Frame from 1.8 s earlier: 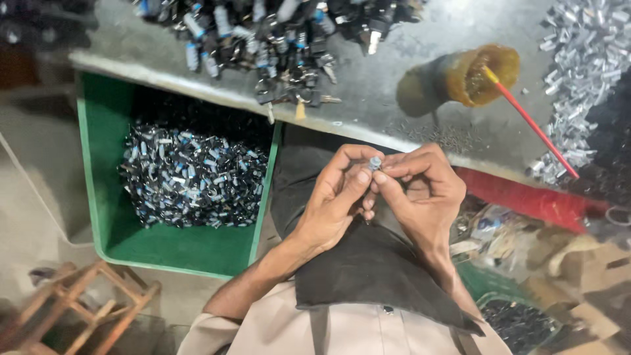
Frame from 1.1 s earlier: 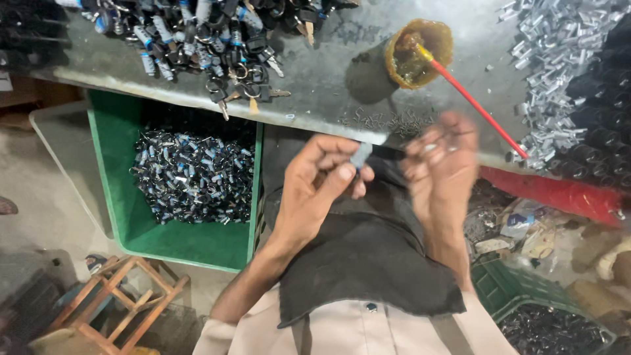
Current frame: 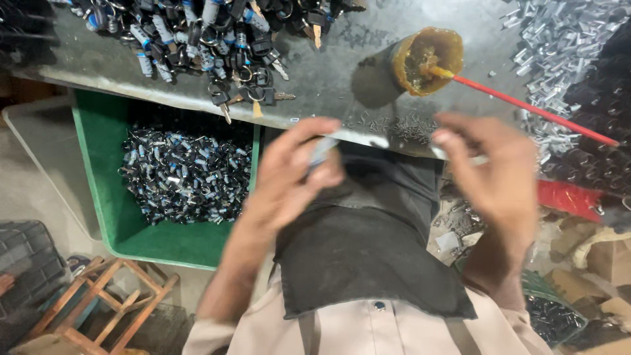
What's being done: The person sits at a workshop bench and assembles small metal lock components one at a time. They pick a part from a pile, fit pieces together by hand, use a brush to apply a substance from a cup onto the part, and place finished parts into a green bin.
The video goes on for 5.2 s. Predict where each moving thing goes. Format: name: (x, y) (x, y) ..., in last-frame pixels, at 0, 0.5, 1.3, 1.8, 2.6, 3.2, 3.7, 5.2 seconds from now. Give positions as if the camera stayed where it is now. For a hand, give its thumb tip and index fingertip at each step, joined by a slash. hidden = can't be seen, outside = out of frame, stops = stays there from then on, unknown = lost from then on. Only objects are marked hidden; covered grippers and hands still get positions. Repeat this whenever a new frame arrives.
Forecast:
red-handled brush: (523, 106) (523, 106) (523, 106) (523, 106) (523, 106) (523, 106) (523, 106) (535, 116)
grey lock cylinder with keys: hidden hidden hidden hidden (242, 109) (210, 124) (382, 162) (390, 93)
bunch of black-headed keys: hidden hidden hidden (367, 164) (382, 185) hidden hidden hidden
left hand: (308, 149)/(331, 127) (241, 118)/(219, 94) (277, 101)/(271, 80) (308, 98)/(298, 94) (263, 120)/(246, 108) (198, 107)/(209, 104) (380, 171)/(389, 150) (371, 105)/(382, 101)
right hand: (441, 133)/(443, 117) (357, 132)/(357, 106) (341, 154)/(346, 146) (374, 158)/(367, 163) (402, 180)/(397, 185) outside (449, 179)/(463, 174) (550, 114)/(540, 110)

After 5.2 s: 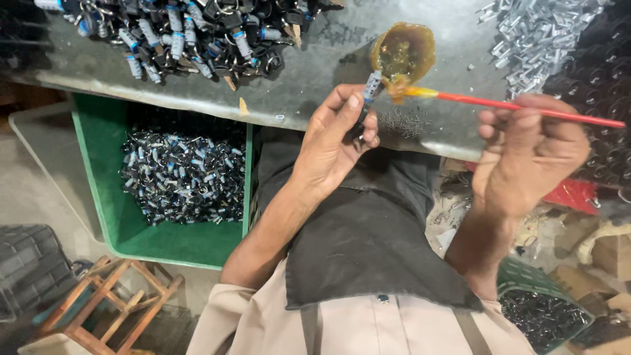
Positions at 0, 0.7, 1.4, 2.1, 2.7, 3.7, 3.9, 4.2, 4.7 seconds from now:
red-handled brush: (508, 106) (471, 103) (471, 103) (471, 103) (471, 103) (495, 83) (480, 79) stops
grey lock cylinder with keys: hidden hidden (252, 28) (295, 137) (342, 147) (381, 93) (298, 152) hidden hidden
left hand: (353, 101)/(365, 97) (228, 167)/(223, 157) (251, 46)/(239, 31) (291, 143)/(295, 125) (332, 155)/(345, 143) (353, 105)/(371, 96) (290, 151)/(311, 141) (226, 162)/(226, 151) unknown
right hand: (525, 105)/(518, 102) (362, 143)/(363, 121) (342, 139)/(344, 115) (328, 142)/(327, 132) (349, 157)/(362, 142) (503, 82)/(493, 79) (406, 125)/(403, 111) (358, 136)/(357, 113) (319, 142)/(327, 101)

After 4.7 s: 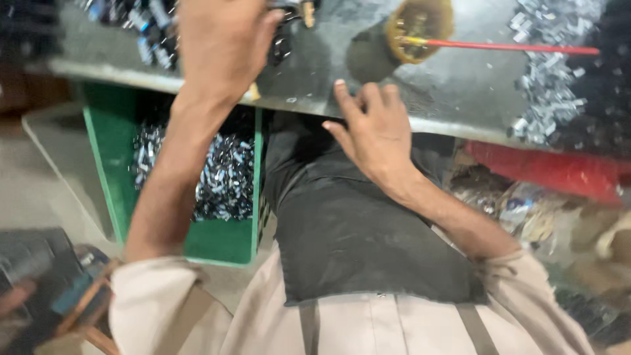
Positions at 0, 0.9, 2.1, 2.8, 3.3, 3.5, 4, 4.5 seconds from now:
red-handled brush: (501, 46) (501, 46) (501, 46) (511, 64) (501, 59) stops
grey lock cylinder with keys: hidden (294, 117) (349, 113) (375, 78) hidden hidden hidden hidden
bunch of black-headed keys: hidden hidden hidden hidden hidden hidden (331, 129) (477, 146)
right hand: (330, 128)/(338, 85) (332, 124)/(327, 88) (450, 87)/(469, 60) (508, 70)/(509, 63) (349, 116)/(349, 87) (336, 116)/(341, 84) (349, 122)/(345, 126) (500, 133)/(486, 134)

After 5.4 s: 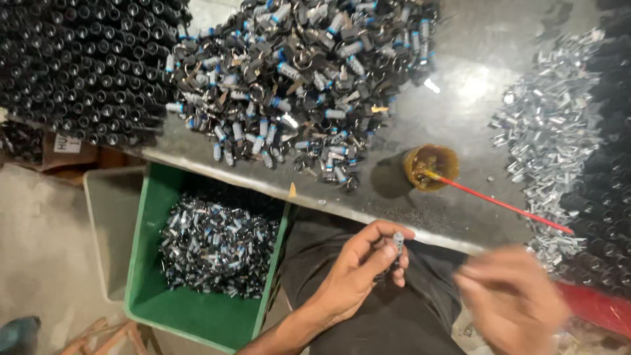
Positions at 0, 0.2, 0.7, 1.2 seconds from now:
grey lock cylinder with keys: (397, 245) (385, 236) (380, 240) (391, 242)
left hand: (391, 249)/(403, 242) (378, 242)/(387, 231) (371, 242)/(383, 236) (376, 248)/(389, 236)
right hand: (467, 274)/(481, 265) (394, 247)/(404, 245) (388, 254)/(394, 247) (440, 234)/(463, 204)

